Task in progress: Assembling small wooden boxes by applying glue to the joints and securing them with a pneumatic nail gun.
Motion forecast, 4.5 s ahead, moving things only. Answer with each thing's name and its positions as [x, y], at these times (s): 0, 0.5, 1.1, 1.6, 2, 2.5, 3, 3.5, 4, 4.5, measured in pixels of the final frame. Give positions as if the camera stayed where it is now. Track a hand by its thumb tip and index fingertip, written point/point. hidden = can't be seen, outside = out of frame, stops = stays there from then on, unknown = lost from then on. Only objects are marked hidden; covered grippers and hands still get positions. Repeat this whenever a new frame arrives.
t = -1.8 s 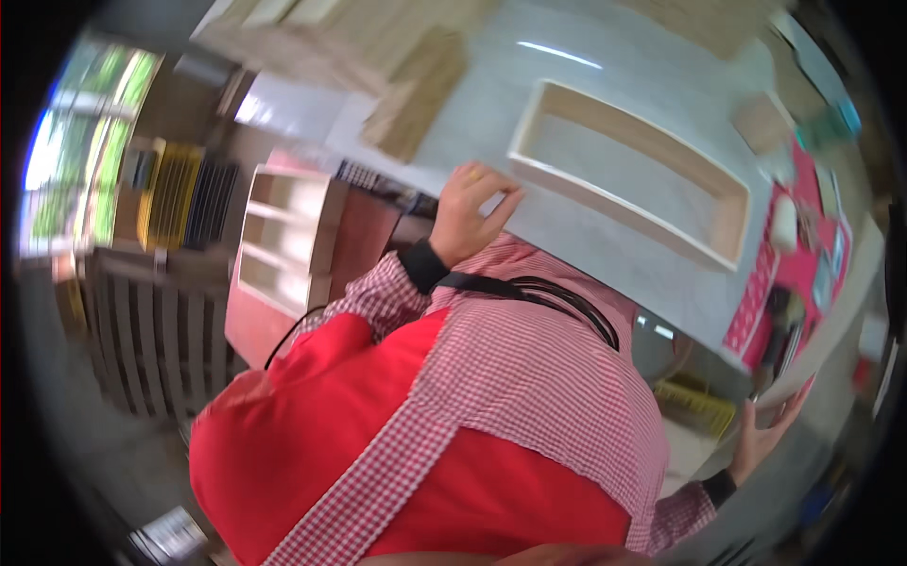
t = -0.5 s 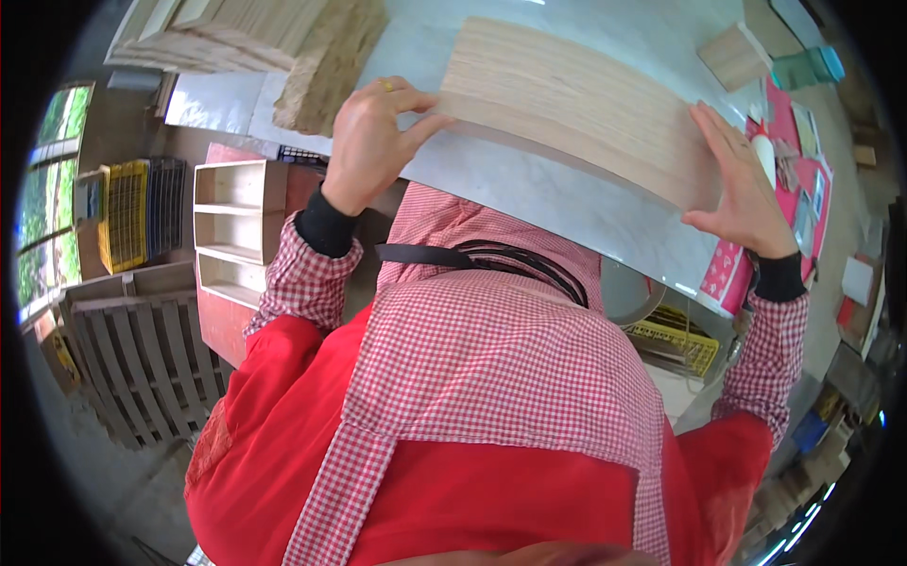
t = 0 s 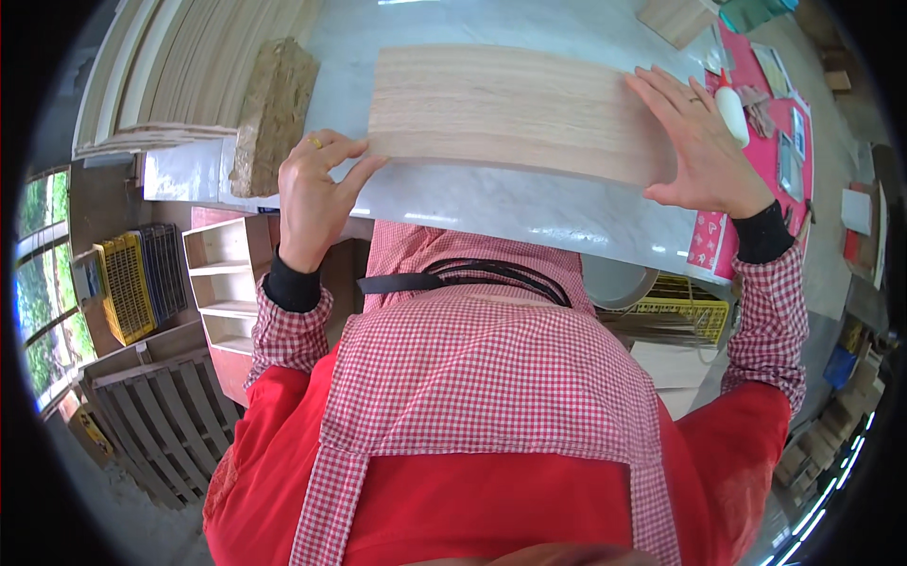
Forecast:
open wooden box: [517, 158] hidden hidden hidden [533, 157] [531, 160] [563, 159] [526, 113] [517, 102] [529, 99]
thin wooden base panel: [517, 108] [536, 107] [529, 118] [530, 114] [541, 111] [536, 109] [557, 115] [518, 84] [513, 81] [527, 85]
left hand: [373, 161]/[361, 145] [369, 159]/[355, 147] [360, 169]/[347, 153] [360, 164]/[349, 148] [368, 159]/[355, 145] [371, 159]/[358, 145] [536, 152]/[527, 79] [621, 172]/[625, 105] [622, 165]/[635, 109] [629, 167]/[640, 112]
right hand: [660, 175]/[635, 80] [720, 149]/[750, 110] [750, 113]/[751, 113] [679, 205]/[688, 191] [674, 197]/[682, 194] [676, 193]/[682, 193] [742, 236]/[770, 225] [764, 243]/[774, 238] [743, 248]/[753, 227] [730, 257]/[741, 244]

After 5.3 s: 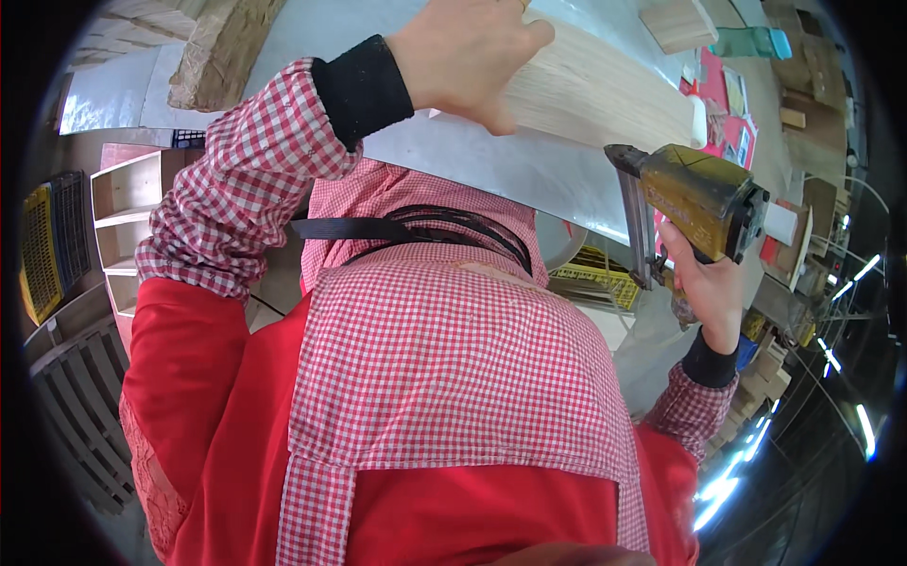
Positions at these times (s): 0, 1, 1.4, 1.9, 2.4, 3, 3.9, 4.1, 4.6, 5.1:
open wooden box: [574, 88] [557, 94] [623, 131] [633, 96] [579, 48] [604, 72] [624, 122] [625, 130] [601, 92] [620, 107]
thin wooden base panel: [578, 85] [560, 89] [630, 126] [640, 95] [582, 48] [628, 66] [639, 114] [640, 123] [606, 75] [625, 105]
yellow pneumatic nail gun: [694, 202] [686, 197] [683, 233] [690, 206] [729, 214] [718, 267] [732, 256] [735, 258] [749, 239] [756, 240]
left hand: [507, 114]/[525, 40] [474, 123]/[495, 43] [558, 156]/[577, 82] [546, 104]/[560, 45] [514, 228]/[467, 122] outside outside outside outside [552, 121]/[582, 52]
right hand: [668, 224]/[673, 215] [659, 231]/[674, 199] [646, 266]/[657, 225] [644, 236]/[656, 211] [679, 248]/[695, 210] [692, 283]/[703, 262] [707, 275]/[714, 255] [711, 275]/[715, 257] [724, 249]/[730, 235] [731, 255]/[736, 243]

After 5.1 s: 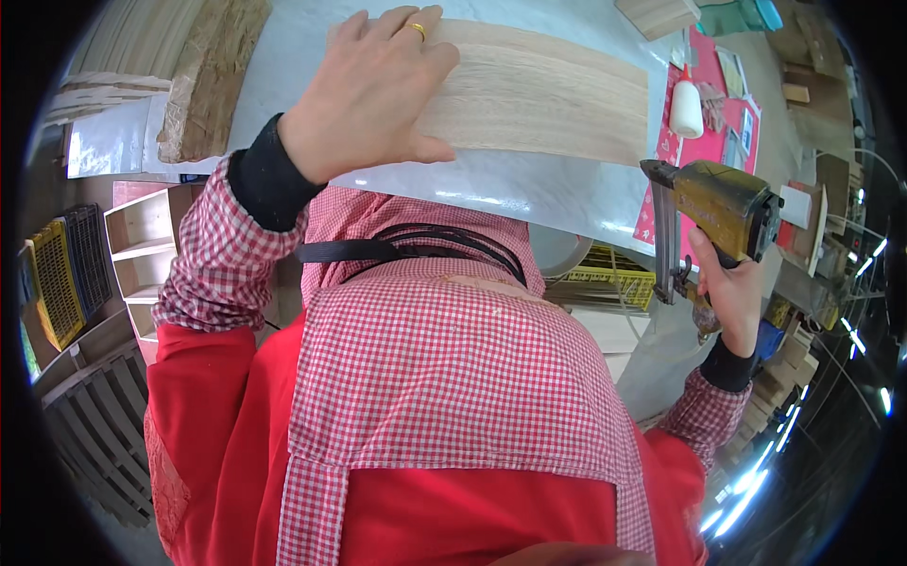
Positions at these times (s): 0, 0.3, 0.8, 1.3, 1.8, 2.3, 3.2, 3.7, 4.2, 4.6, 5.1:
open wooden box: [489, 92] [493, 94] [529, 98] [544, 99] [493, 99] [525, 93] [490, 91] [483, 85] [474, 78] [409, 51] [413, 38]
thin wooden base panel: [493, 88] [496, 91] [533, 94] [550, 93] [505, 91] [545, 84] [513, 60] [505, 61] [494, 63] [411, 60] [406, 54]
yellow pneumatic nail gun: [717, 209] [714, 217] [707, 218] [700, 219] [731, 212] [676, 196] [697, 126] [688, 111] [776, 131] [734, 185] [698, 187]
left hand: [432, 124]/[436, 51] [440, 128]/[453, 57] [473, 142]/[503, 56] [519, 152]/[516, 79] [419, 151]/[412, 45] [472, 155]/[477, 44] [479, 160]/[447, 26] unknown
right hand: [691, 232]/[701, 218] [688, 233]/[693, 230] [675, 234]/[679, 235] [650, 249]/[667, 231] [665, 239]/[674, 227] [585, 250]/[603, 225] [596, 174]/[612, 141] [585, 153]/[602, 117] [731, 158]/[737, 167] [719, 208]/[750, 194] [697, 215]/[721, 207]

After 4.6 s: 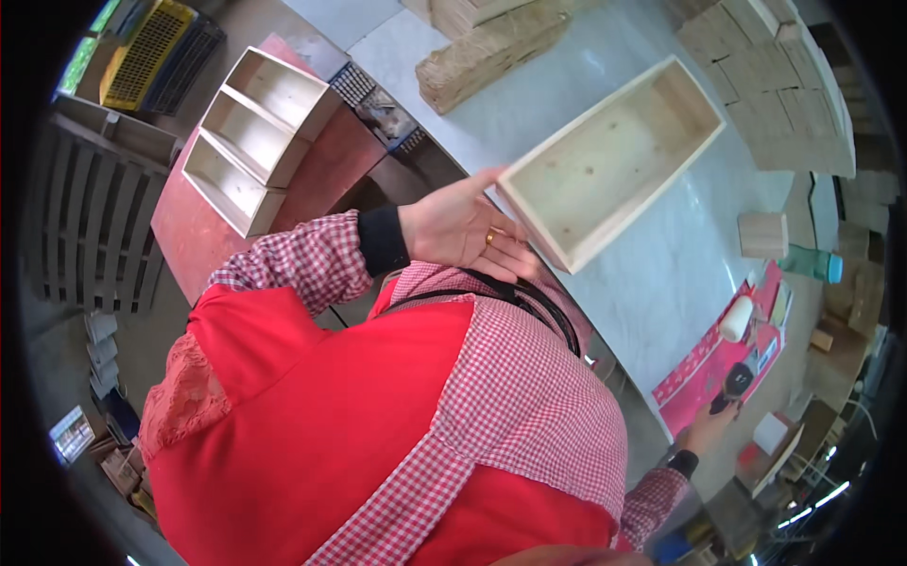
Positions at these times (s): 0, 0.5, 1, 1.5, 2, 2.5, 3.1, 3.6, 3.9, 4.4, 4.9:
open wooden box: [612, 163] [613, 152] [617, 115] [214, 262] [227, 217] [223, 224] [230, 225] [239, 221] [234, 232] [196, 440] [193, 520]
thin wooden base panel: [609, 170] [600, 159] [611, 139] [222, 257] hidden hidden hidden hidden hidden hidden hidden
yellow pneumatic nail gun: [733, 386] [710, 386] hidden hidden hidden hidden hidden hidden hidden [694, 389] [694, 389]
open wooden box: [231, 187] [231, 187] [231, 187] [231, 187] [231, 187] [225, 175] [235, 175] [248, 175] [227, 193] [163, 412] [158, 501]
open wooden box: [252, 137] [252, 137] [252, 137] [252, 137] [252, 137] [266, 129] [274, 129] [290, 125] [282, 125] [161, 326] [140, 457]
open wooden box: [281, 92] [281, 92] [281, 92] [281, 92] [259, 88] [294, 77] [302, 75] [313, 77] [298, 75] [136, 290] [115, 441]
left hand: [512, 174]/[521, 226] [561, 153]/[540, 141] [500, 167]/[497, 129] [233, 290]/[234, 291] [236, 245]/[232, 250] [282, 240]/[276, 226] [283, 246]/[283, 235] [282, 215]/[285, 222] [268, 217]/[275, 218] [189, 399]/[199, 396] [169, 483]/[179, 476]
right hand: [715, 396]/[744, 394] [693, 396]/[714, 398] [691, 254]/[702, 231] [434, 217]/[420, 198] [294, 129]/[292, 112] [319, 132]/[315, 109] [330, 134]/[324, 114] [333, 128]/[342, 106] [326, 102]/[338, 97] [168, 282]/[164, 278] [127, 419]/[121, 422]

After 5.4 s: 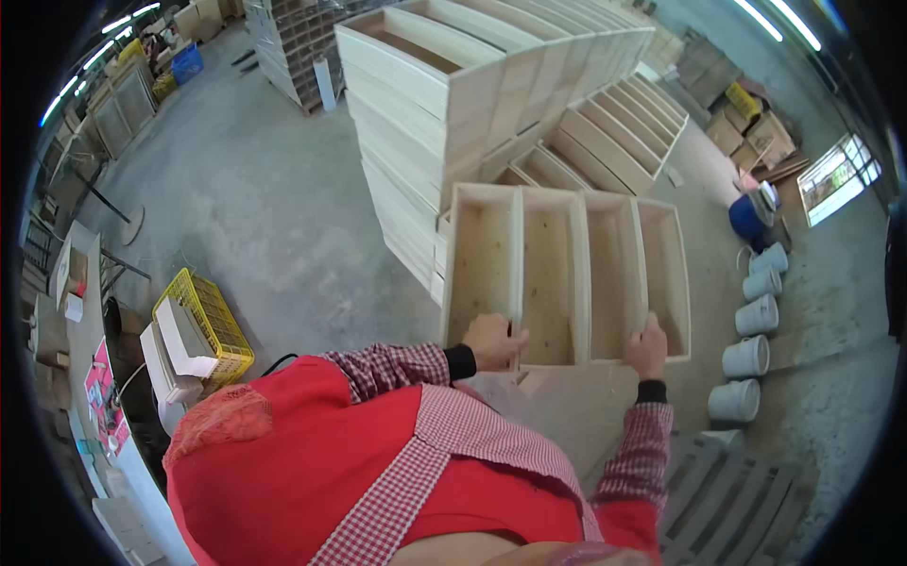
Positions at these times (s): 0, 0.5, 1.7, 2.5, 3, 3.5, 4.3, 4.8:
open wooden box: [483, 272] [485, 267] [515, 249] hidden hidden hidden hidden hidden
open wooden box: [554, 277] [544, 243] [557, 217] hidden hidden hidden hidden hidden
open wooden box: [614, 277] [578, 221] [574, 184] hidden hidden hidden hidden hidden
open wooden box: [662, 280] [618, 200] [603, 161] hidden hidden hidden hidden hidden
left hand: [528, 337]/[500, 343] [550, 302]/[529, 320] [547, 266]/[540, 276] [310, 456]/[335, 457] [328, 525]/[335, 512] [333, 533]/[335, 521] [303, 470]/[304, 471] [318, 483]/[317, 483]
right hand: [638, 333]/[644, 324] [618, 247]/[622, 239] [615, 195]/[622, 187] [350, 332]/[375, 336] [208, 407]/[211, 400] [212, 456]/[213, 451] [185, 457]/[181, 454] [181, 453]/[177, 449]

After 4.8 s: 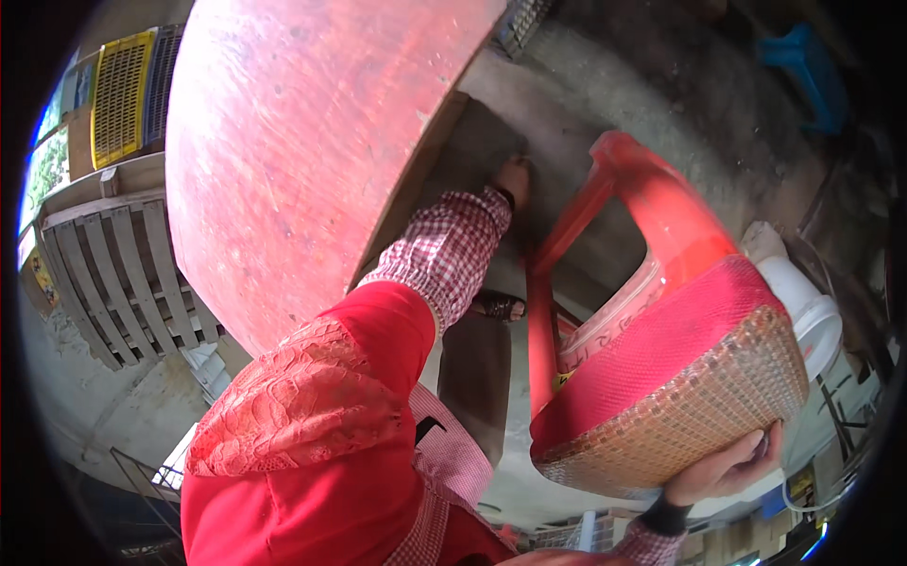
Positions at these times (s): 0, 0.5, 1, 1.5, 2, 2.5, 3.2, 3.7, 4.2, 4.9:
red plastic stool with woven seat: [659, 340] [662, 343] [659, 321] [663, 306] [692, 344] hidden hidden hidden hidden hidden
left hand: [520, 165]/[526, 159] [592, 9]/outside [452, 313]/[442, 306] [245, 281]/[240, 258] [273, 210]/[278, 202] unknown
right hand: [764, 436]/[780, 424] [746, 426]/[767, 419] [753, 398]/[768, 394] [660, 444]/[663, 440] [579, 442]/[582, 436] unknown

